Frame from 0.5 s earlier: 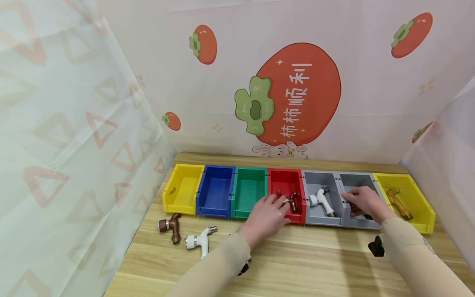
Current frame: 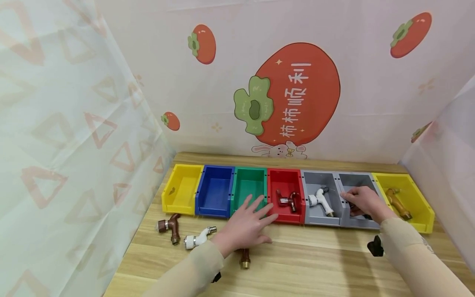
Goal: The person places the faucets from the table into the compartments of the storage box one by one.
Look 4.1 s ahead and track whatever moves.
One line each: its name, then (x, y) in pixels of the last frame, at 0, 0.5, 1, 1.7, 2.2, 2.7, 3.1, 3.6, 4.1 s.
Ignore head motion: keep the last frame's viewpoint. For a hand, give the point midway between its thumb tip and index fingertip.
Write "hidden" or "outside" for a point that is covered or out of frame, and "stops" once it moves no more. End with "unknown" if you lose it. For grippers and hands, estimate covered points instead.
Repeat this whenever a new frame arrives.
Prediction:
brown faucet with silver nozzle: (244, 254) (244, 254) (244, 254) (245, 242) (244, 241) (243, 240) (243, 240) (245, 233) (246, 218)
left hand: (272, 229) (256, 251) (253, 261) (250, 254) (246, 252) (242, 254) (244, 253) (248, 248) (249, 233)

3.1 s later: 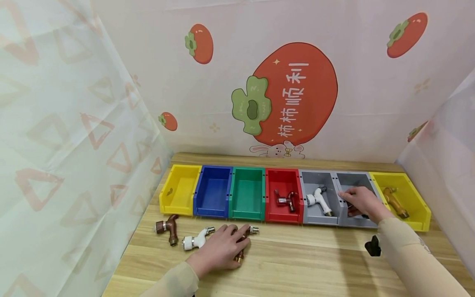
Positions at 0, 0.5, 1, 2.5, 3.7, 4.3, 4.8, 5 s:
brown faucet with silver nozzle: (242, 240) (243, 234) (245, 219) (250, 189) (251, 189) (252, 189) (252, 189) (253, 194)
left hand: (243, 253) (246, 248) (248, 233) (254, 202) (254, 200) stops

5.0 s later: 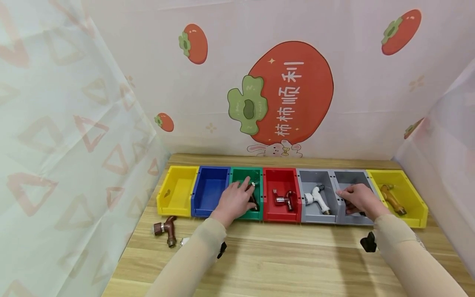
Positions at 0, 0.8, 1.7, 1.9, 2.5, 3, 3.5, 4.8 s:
white faucet: (184, 242) (184, 242) (184, 242) (184, 242) (199, 246) (198, 246) (202, 235) (206, 199)
left hand: (252, 197) (227, 215) (208, 251) (207, 255) (203, 257) (204, 255) (209, 247) (208, 209)

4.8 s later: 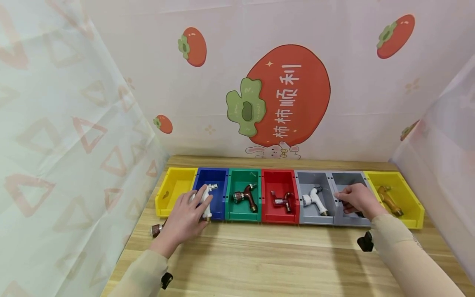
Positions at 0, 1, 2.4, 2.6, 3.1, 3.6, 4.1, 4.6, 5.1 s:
white faucet: (205, 198) (212, 186) (214, 186) (214, 186) (215, 190) (216, 195) stops
left hand: (207, 211) (214, 196) (216, 194) (216, 195) (217, 198) (212, 198) (200, 207) (183, 228) (176, 242)

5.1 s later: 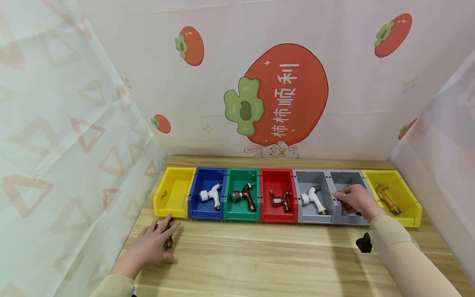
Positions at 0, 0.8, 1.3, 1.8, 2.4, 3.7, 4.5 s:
brown faucet with curved spout: (168, 236) (165, 232) (164, 230) (162, 230) (171, 233) (174, 190) (175, 188)
left hand: (174, 242) (169, 243) (170, 240) (166, 246) (169, 247) (176, 203) (180, 199)

